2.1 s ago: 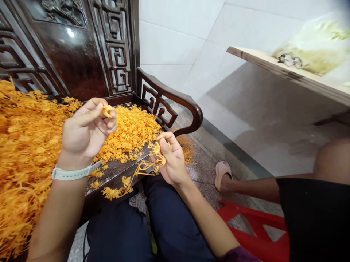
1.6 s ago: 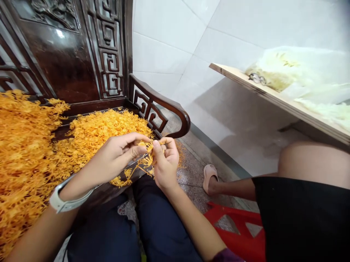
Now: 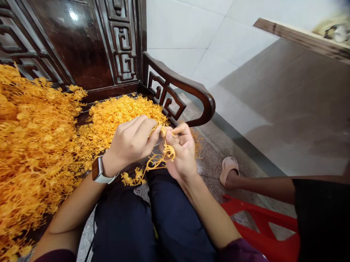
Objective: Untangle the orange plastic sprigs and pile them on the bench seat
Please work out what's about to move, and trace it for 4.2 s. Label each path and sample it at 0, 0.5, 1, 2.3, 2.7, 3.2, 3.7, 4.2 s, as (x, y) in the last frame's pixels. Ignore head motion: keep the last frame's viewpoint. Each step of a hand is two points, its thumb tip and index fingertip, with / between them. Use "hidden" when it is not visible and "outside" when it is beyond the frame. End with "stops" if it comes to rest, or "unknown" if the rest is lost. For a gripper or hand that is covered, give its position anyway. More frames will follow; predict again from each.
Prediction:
orange plastic sprig: (154, 160) (158, 156) (158, 159) (153, 155) (156, 152) (150, 157) (148, 149) (167, 130)
right hand: (165, 131)/(174, 136) (165, 133)/(178, 141) (173, 134)/(181, 137) (170, 144)/(166, 136) (164, 143)/(165, 145) (169, 145)/(168, 149) (183, 133)/(178, 139) (202, 126)/(193, 121)

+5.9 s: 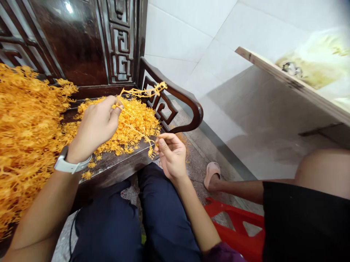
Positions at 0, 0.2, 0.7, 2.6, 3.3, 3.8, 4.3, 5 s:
orange plastic sprig: (127, 98) (120, 94) hidden (6, 60) (90, 101) (109, 116) (121, 107) (116, 117)
right hand: (157, 140)/(158, 137) (153, 146)/(156, 145) (133, 215)/(133, 218) (121, 179)/(121, 167) (122, 144)/(124, 130) (144, 122)/(145, 127) (135, 139)/(138, 144) (152, 122)/(146, 122)

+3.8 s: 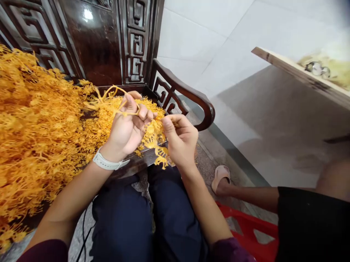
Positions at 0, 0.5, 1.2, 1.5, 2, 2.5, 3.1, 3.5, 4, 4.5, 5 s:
orange plastic sprig: (131, 113) (144, 104) (136, 114) (132, 105) (142, 112) (144, 109) (130, 108) (121, 103) (137, 118) (149, 118) (148, 122)
left hand: (135, 90)/(142, 98) (156, 106)/(156, 118) (155, 105)/(156, 117) (146, 98)/(150, 109) (157, 107)/(157, 117) (161, 115)/(154, 128) (136, 100)/(139, 105) (130, 99)/(133, 98) (142, 105)/(145, 110) (156, 111)/(157, 122) (155, 112)/(142, 127)
right hand: (162, 119)/(161, 124) (155, 133)/(155, 139) (168, 119)/(161, 119) (162, 124)/(156, 117) (148, 141)/(151, 139) (152, 150)/(155, 148) (166, 125)/(165, 125) (161, 121)/(155, 120) (162, 125)/(163, 125) (175, 134)/(174, 132) (175, 138)/(169, 139)

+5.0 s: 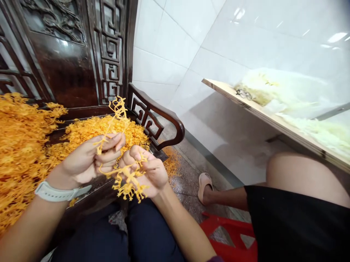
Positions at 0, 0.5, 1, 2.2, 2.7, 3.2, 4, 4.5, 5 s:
orange plastic sprig: (116, 146) (56, 122) outside (72, 132) (114, 138) (13, 118) (116, 141) outside (39, 120)
left hand: (122, 135)/(111, 150) (87, 131)/(81, 143) outside/(8, 107) (87, 112)/(88, 129) (127, 147)/(121, 155) (24, 92)/(43, 117) (121, 151)/(115, 156) (15, 88)/(24, 111) (54, 103)/(55, 115)
right hand: (141, 158)/(139, 159) (120, 165)/(127, 164) (131, 144)/(134, 143) (123, 155)/(116, 163) (138, 149)/(140, 158) (135, 152)/(139, 146) (137, 167)/(141, 167) (131, 171)/(138, 157) (107, 188)/(115, 151)

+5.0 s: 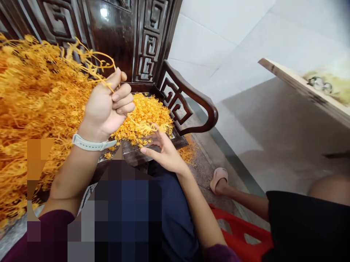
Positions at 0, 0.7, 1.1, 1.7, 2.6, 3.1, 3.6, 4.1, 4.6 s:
orange plastic sprig: (107, 80) hidden hidden (137, 102) hidden hidden (168, 110) (200, 108) (303, 93)
right hand: (141, 150)/(149, 123) (195, 139)/(190, 143) (151, 143)/(157, 127) (169, 141)/(168, 145) (211, 153)/(204, 162) (151, 141)/(154, 125) (163, 142)/(161, 133) (196, 142)/(190, 151) (264, 178)/(235, 166)

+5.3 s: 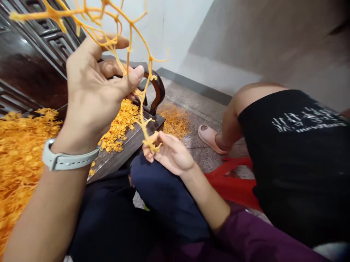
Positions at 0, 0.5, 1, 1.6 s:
orange plastic sprig: (127, 58) (119, 99) (114, 103) (121, 108)
left hand: (156, 76)/(132, 50) (123, 94)/(107, 68) (114, 89)/(95, 74) (118, 96)/(107, 81)
right hand: (161, 131)/(148, 144) (132, 146)/(128, 147) (132, 144)/(136, 149) (144, 126)/(136, 148)

